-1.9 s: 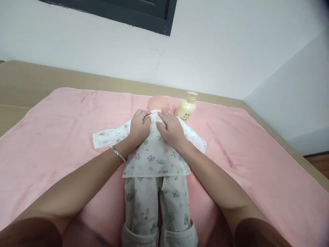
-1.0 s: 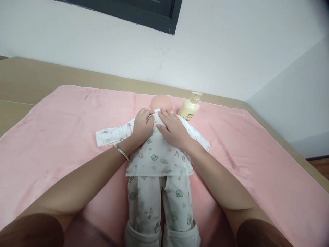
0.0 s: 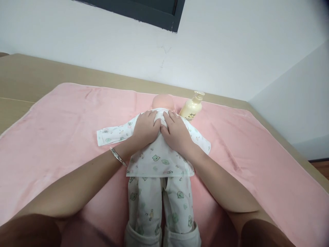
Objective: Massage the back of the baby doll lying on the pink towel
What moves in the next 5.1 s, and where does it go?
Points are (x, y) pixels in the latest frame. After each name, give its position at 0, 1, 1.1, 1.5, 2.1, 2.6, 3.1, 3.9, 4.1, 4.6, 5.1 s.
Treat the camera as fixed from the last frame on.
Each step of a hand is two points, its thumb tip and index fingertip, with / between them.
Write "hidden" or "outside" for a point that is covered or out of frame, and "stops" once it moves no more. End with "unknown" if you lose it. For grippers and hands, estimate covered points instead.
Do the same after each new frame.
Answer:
left hand: (157, 120)/(159, 118) (158, 120)/(159, 117) (158, 120)/(159, 117) (158, 120)/(160, 118) (158, 120)/(159, 115) (158, 120)/(159, 116) (158, 121)/(159, 122) (158, 120)/(159, 121) (157, 121)/(158, 124) (157, 122)/(157, 125) (157, 121)/(158, 121)
right hand: (163, 125)/(163, 113) (164, 123)/(162, 113) (164, 123)/(162, 113) (164, 123)/(163, 113) (163, 123)/(162, 113) (165, 121)/(169, 113) (165, 122)/(167, 112) (164, 123)/(166, 119) (165, 123)/(167, 116) (165, 123)/(166, 114) (165, 123)/(166, 114)

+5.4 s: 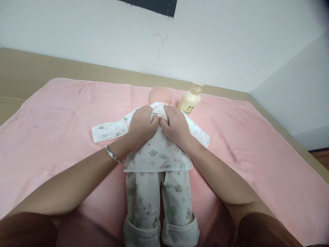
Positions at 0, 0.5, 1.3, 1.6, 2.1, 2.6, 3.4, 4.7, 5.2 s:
left hand: (153, 116)/(154, 116) (154, 116)/(154, 120) (157, 117)/(157, 115) (157, 116)/(156, 109) (157, 117)/(156, 109) (157, 117)/(157, 109) (157, 117)/(156, 108) (157, 117)/(157, 112) (156, 116)/(156, 117)

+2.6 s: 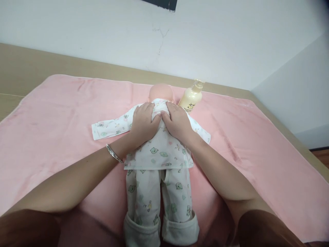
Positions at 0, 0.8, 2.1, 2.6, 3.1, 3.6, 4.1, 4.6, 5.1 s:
left hand: (157, 114)/(157, 107) (157, 114)/(157, 106) (157, 115)/(157, 110) (156, 113)/(156, 114) (157, 113)/(156, 117) (157, 114)/(156, 117) (157, 113)/(157, 116) (157, 114)/(156, 118) (157, 113)/(157, 115)
right hand: (163, 111)/(164, 104) (163, 111)/(163, 104) (163, 111)/(165, 103) (163, 114)/(164, 107) (165, 115)/(166, 117) (165, 114)/(167, 114) (165, 114)/(167, 117) (165, 113)/(165, 114) (165, 113)/(165, 113)

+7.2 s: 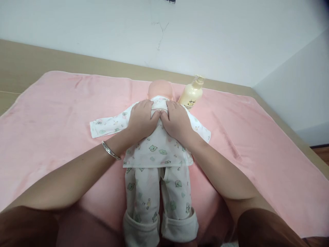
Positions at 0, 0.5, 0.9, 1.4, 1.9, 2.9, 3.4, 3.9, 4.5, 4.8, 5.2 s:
left hand: (157, 111)/(155, 108) (157, 111)/(155, 107) (157, 111)/(156, 106) (156, 111)/(156, 106) (157, 111)/(157, 110) (156, 111)/(155, 115) (156, 111)/(156, 111) (156, 111)/(157, 110) (156, 112)/(156, 113) (156, 111)/(157, 109) (156, 111)/(156, 109)
right hand: (164, 110)/(163, 110) (164, 111)/(163, 110) (163, 111)/(162, 110) (163, 111)/(163, 110) (162, 109)/(164, 102) (163, 111)/(163, 105) (163, 111)/(164, 103) (163, 110)/(163, 105) (162, 110)/(163, 101) stops

